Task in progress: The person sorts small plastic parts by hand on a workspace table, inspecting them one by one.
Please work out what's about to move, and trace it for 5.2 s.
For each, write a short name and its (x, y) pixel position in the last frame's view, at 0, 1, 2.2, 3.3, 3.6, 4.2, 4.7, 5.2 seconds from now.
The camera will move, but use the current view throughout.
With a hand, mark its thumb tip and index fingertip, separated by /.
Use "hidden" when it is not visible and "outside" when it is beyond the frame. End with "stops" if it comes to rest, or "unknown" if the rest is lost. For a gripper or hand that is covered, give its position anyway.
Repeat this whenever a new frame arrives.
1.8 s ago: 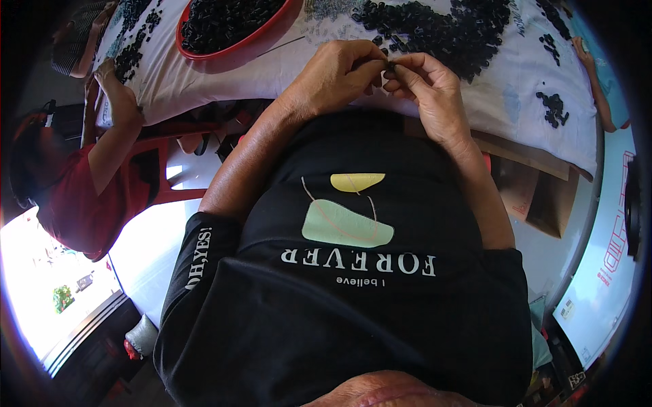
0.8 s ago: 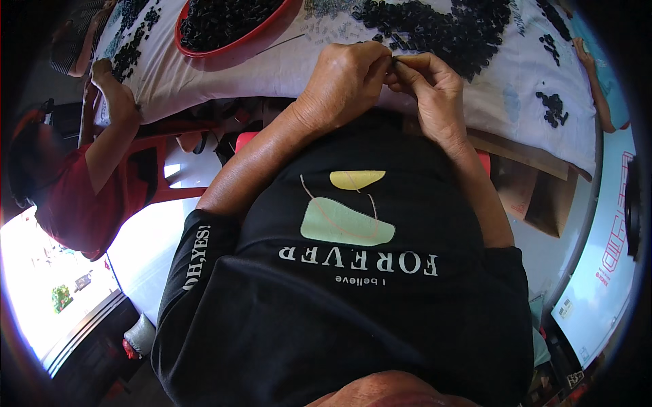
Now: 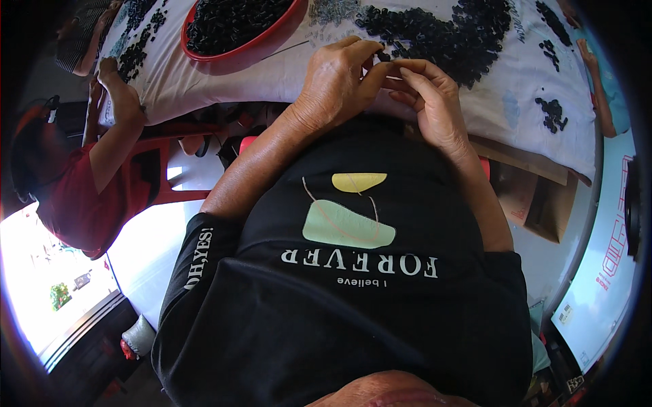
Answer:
small black plastic clip part: (384, 57) (385, 64) (391, 67) (389, 74) (386, 73) hidden hidden hidden
left hand: (384, 68)/(379, 49) (384, 75)/(384, 58) (392, 77)/(391, 64) (389, 84)/(391, 70) (386, 84)/(386, 68) (275, 3)/outside outside (385, 401)/(417, 388)

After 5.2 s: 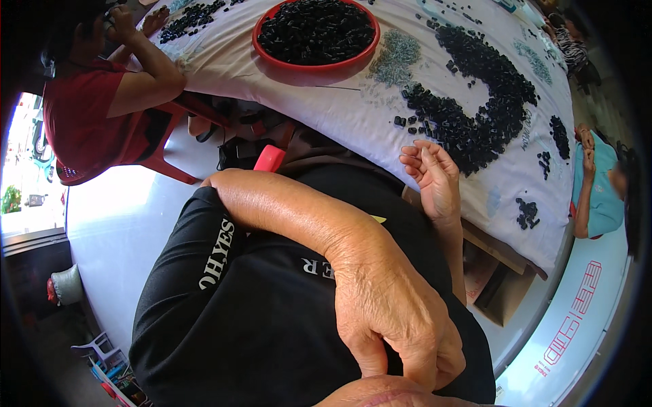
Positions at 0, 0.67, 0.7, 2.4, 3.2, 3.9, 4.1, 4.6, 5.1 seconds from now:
left hand: (365, 398)/(394, 388) (391, 349)/(409, 371) (388, 349)/(401, 373) (337, 367)/(374, 357) (359, 284)/(372, 267) (309, 206)/(295, 192) (295, 158)/(289, 155) (404, 226)/(399, 218) (413, 193)/(416, 188)

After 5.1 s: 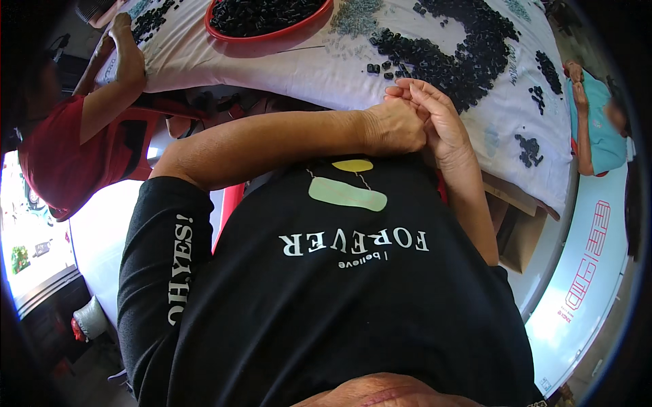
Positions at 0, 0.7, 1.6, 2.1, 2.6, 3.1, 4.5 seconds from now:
left hand: (405, 142)/(407, 136) (320, 143)/(312, 137) (373, 45)/(376, 38) (409, 52)/(415, 42) (395, 21)/(402, 21) (411, 41)/(416, 41) (399, 53)/(404, 53)
right hand: (415, 85)/(401, 83) (376, 93)/(362, 88) (440, 82)/(434, 76) (434, 81)/(430, 76) (428, 80)/(424, 75) stops

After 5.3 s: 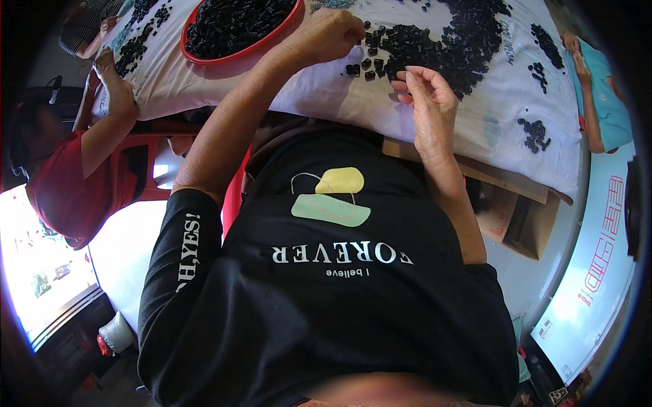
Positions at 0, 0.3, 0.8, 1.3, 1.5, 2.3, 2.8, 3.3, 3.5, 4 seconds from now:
left hand: (353, 35)/(358, 35) (365, 47)/(367, 44) (364, 43)/(364, 35) (365, 50)/(364, 41) (367, 56)/(368, 50) (377, 78)/(383, 72) (385, 87)/(390, 82) (385, 82)/(391, 83) (383, 83)/(388, 85) (374, 77)/(378, 81)
right hand: (409, 74)/(406, 68) (411, 74)/(407, 68) (408, 73)/(403, 69) (402, 75)/(401, 69) (396, 76)/(397, 65) (397, 77)/(394, 76) stops

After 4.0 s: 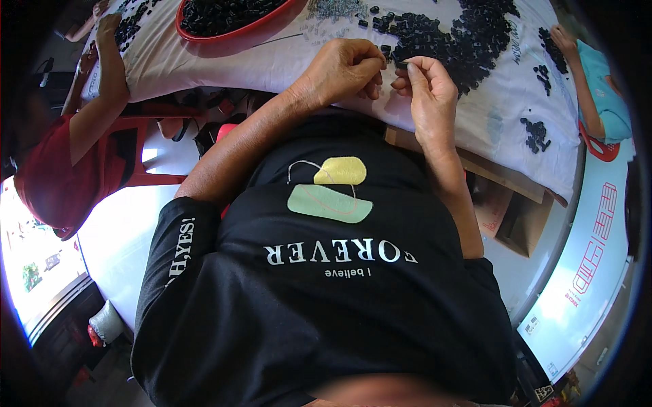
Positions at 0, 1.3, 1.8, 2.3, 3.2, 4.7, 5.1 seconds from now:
left hand: (381, 63)/(384, 67) (331, 38)/(332, 32) (331, 40)/(333, 30) (339, 46)/(340, 39) (345, 43)/(351, 35) (371, 39)/(392, 22) (364, 38)/(388, 30)

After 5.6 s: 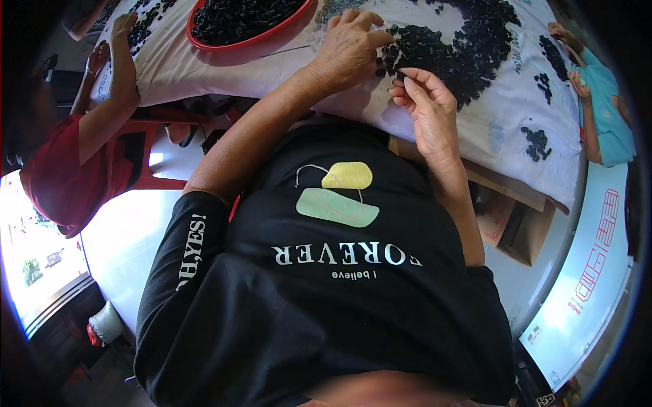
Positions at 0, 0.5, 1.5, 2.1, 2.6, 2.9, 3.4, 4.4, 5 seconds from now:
left hand: (370, 49)/(391, 41) (336, 47)/(345, 32) (327, 49)/(334, 37) (330, 52)/(342, 42) (337, 52)/(343, 43) (345, 59)/(352, 49) (347, 60)/(355, 51) (315, 46)/(318, 36) (315, 52)/(316, 45)

